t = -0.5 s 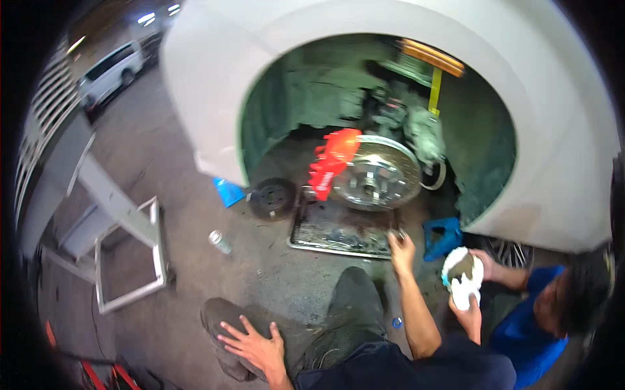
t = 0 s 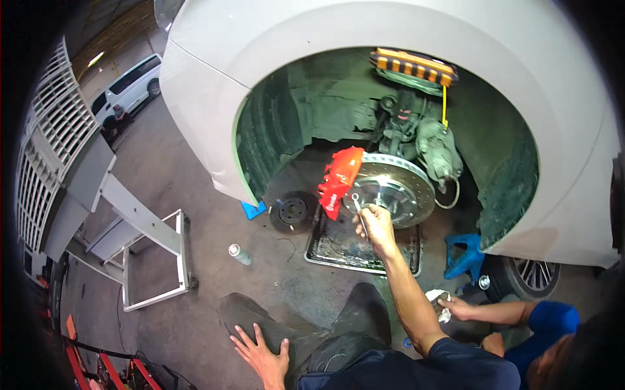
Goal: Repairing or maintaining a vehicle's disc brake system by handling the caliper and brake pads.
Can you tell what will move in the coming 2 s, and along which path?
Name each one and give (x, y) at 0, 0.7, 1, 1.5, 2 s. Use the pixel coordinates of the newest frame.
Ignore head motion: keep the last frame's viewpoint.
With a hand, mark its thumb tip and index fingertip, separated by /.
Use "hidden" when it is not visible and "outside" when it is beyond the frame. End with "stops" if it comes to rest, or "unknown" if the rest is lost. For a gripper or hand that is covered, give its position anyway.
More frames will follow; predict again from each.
small silver wrench: (361, 216) (348, 193) (348, 192) (346, 193) (342, 205)
left hand: (285, 344)/(253, 328) (291, 305)/(273, 284) (288, 303)/(268, 286) (281, 310)/(261, 292) (298, 254)/(304, 251)
right hand: (360, 207)/(355, 212) (348, 189)/(343, 194) (350, 189)/(344, 194) (349, 188)/(344, 192) (344, 200)/(337, 211)

